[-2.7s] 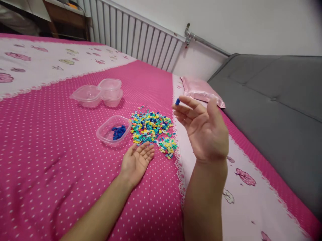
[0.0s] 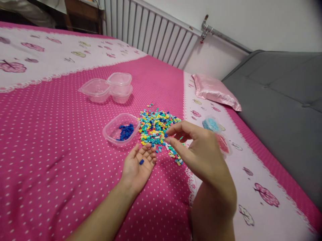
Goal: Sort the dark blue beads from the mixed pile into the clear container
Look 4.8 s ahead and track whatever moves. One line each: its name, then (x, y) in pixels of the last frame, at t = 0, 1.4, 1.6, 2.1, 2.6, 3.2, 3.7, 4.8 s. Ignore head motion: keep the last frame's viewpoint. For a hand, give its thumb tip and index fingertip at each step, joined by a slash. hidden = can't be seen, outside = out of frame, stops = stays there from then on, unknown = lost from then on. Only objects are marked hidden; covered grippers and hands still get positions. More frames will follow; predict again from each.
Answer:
dark blue bead: (166, 135) hidden hidden hidden (142, 157) stops
dark blue bead: hidden hidden hidden hidden hidden (164, 130) (167, 128) (139, 158)
left hand: (141, 146)/(149, 146) (138, 147)/(140, 157) (138, 147)/(140, 156) (138, 146)/(141, 155) (137, 147)/(142, 152) (138, 147)/(146, 144) (138, 146)/(149, 141) (136, 146)/(147, 143)
right hand: (171, 138)/(167, 136) (156, 148)/(149, 145) (166, 150)/(161, 150) (159, 144)/(152, 143) (156, 146)/(151, 142) (166, 133)/(165, 130) (170, 131)/(168, 128) (156, 134)/(151, 132)

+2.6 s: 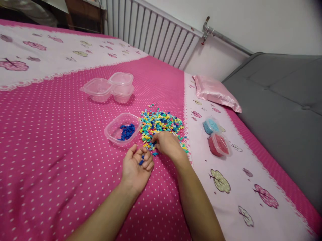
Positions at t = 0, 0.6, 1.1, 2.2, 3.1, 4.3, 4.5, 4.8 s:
dark blue bead: hidden (165, 130) (169, 128) (140, 158) stops
dark blue bead: hidden hidden hidden hidden hidden (164, 133) (147, 154) (147, 155)
left hand: (138, 146)/(144, 152) (139, 147)/(147, 144) (139, 146)/(150, 141) (137, 145)/(149, 143) stops
right hand: (157, 146)/(152, 142) (167, 133)/(166, 131) (172, 131)/(170, 128) (157, 134)/(153, 131) (160, 135)/(157, 134) (170, 134)/(163, 131) (168, 136)/(162, 134) (180, 128)/(175, 125)

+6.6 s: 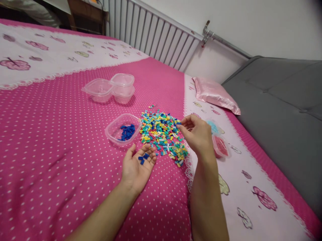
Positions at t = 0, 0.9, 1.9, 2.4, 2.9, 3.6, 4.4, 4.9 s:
dark blue bead: (179, 123) (145, 155) (144, 154) (144, 154) (144, 155) (144, 153) hidden hidden
dark blue bead: hidden hidden hidden hidden (172, 136) (156, 145) hidden hidden
right hand: (179, 126)/(181, 125) (167, 138)/(166, 137) (177, 140)/(174, 137) (179, 138)/(175, 136) (173, 139)/(172, 136) (162, 146)/(156, 142) (163, 143)/(159, 144) (152, 140)/(143, 135)

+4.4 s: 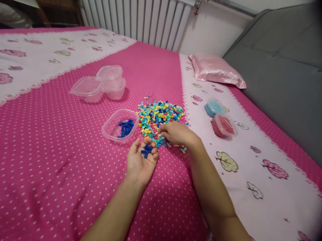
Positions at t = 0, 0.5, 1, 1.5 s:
right hand: (163, 133)/(158, 134) (150, 132)/(140, 129) (168, 127)/(159, 129) (167, 132)/(163, 129)

